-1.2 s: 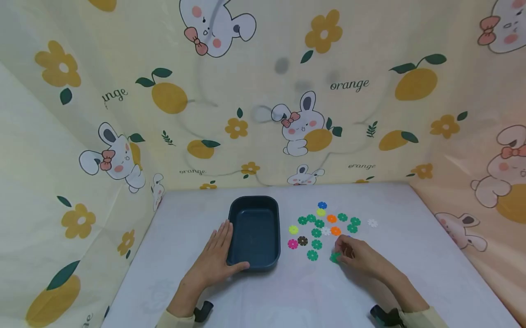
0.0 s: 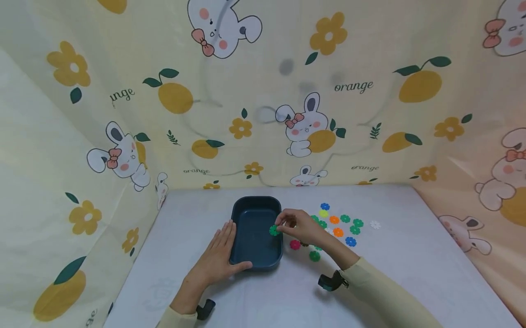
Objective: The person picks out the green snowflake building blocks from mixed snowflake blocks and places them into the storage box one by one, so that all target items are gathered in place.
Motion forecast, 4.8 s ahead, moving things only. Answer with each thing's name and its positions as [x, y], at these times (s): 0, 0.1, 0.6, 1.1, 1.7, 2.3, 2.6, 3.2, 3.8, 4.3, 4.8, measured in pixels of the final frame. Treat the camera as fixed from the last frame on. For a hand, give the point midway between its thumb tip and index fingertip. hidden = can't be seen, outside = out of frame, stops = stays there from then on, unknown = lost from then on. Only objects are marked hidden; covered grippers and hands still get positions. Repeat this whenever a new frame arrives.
green snowflake block: [274, 231] [269, 231] [251, 238] [246, 244] [244, 249] stops
right hand: [281, 228] [276, 228] [258, 234] [254, 239] [250, 244] [249, 244] [249, 238] [275, 224] [311, 237] [321, 254] [319, 256]

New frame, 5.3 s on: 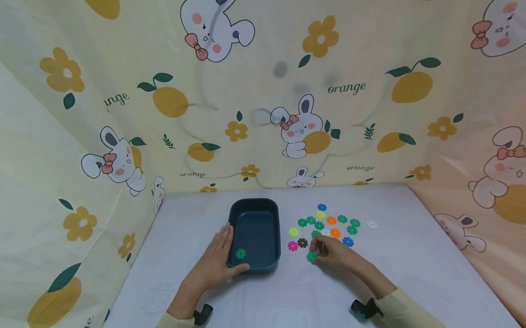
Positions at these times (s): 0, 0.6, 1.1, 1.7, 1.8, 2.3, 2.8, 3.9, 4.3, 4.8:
green snowflake block: [311, 257] [304, 253] [292, 236] [269, 231] [265, 230] [250, 234] [244, 236] [242, 242] stops
right hand: [317, 256] [310, 249] [299, 235] [276, 229] [272, 228] [257, 230] [251, 232] [249, 237] [248, 238] [248, 231]

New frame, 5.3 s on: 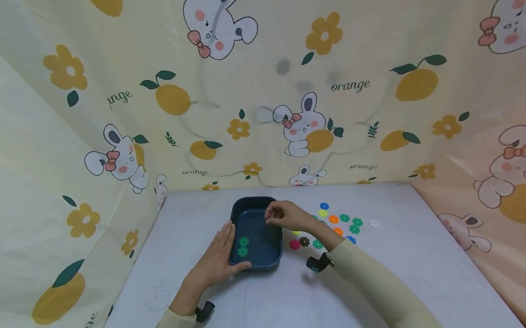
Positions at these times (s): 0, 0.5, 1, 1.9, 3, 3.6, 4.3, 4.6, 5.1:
green snowflake block: [317, 244] [317, 244] [317, 244] [317, 244] [302, 230] [282, 223] [265, 223] [256, 224] [250, 225]
right hand: [271, 220] [303, 228] [322, 240] [324, 245] [310, 228] [290, 221] [272, 220] [264, 221] [257, 221]

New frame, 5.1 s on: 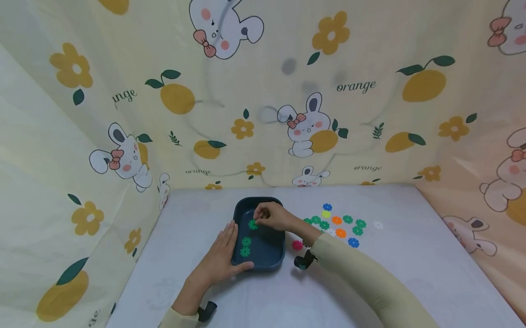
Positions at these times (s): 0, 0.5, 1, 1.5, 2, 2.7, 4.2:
right hand: [260, 221] [258, 222] [255, 226] [255, 227] [254, 226] [271, 211] [326, 234]

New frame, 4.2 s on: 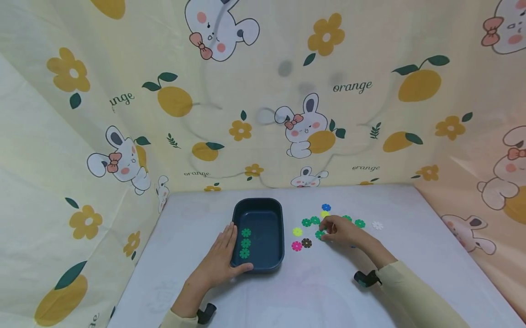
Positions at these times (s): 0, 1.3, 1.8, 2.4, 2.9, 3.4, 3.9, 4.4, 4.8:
green snowflake block: [321, 234] [318, 236] [310, 227] [284, 220] [263, 216] [253, 216] [250, 221] stops
right hand: [325, 234] [325, 233] [318, 226] [292, 217] [270, 213] [259, 213] [257, 216] stops

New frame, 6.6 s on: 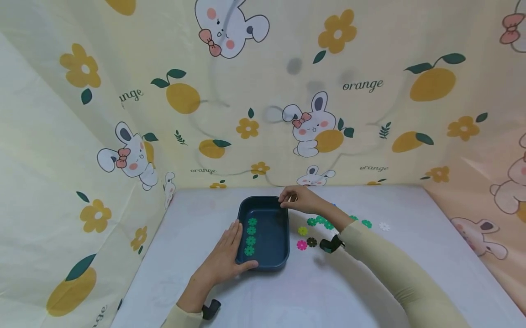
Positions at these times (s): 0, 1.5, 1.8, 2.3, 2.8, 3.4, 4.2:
green snowflake block: [311, 221] [311, 221] [312, 221] [311, 222] [305, 217] [288, 215] [264, 230]
right hand: [285, 204] [317, 222] [316, 221] [318, 219] [312, 215] [295, 212] [271, 226]

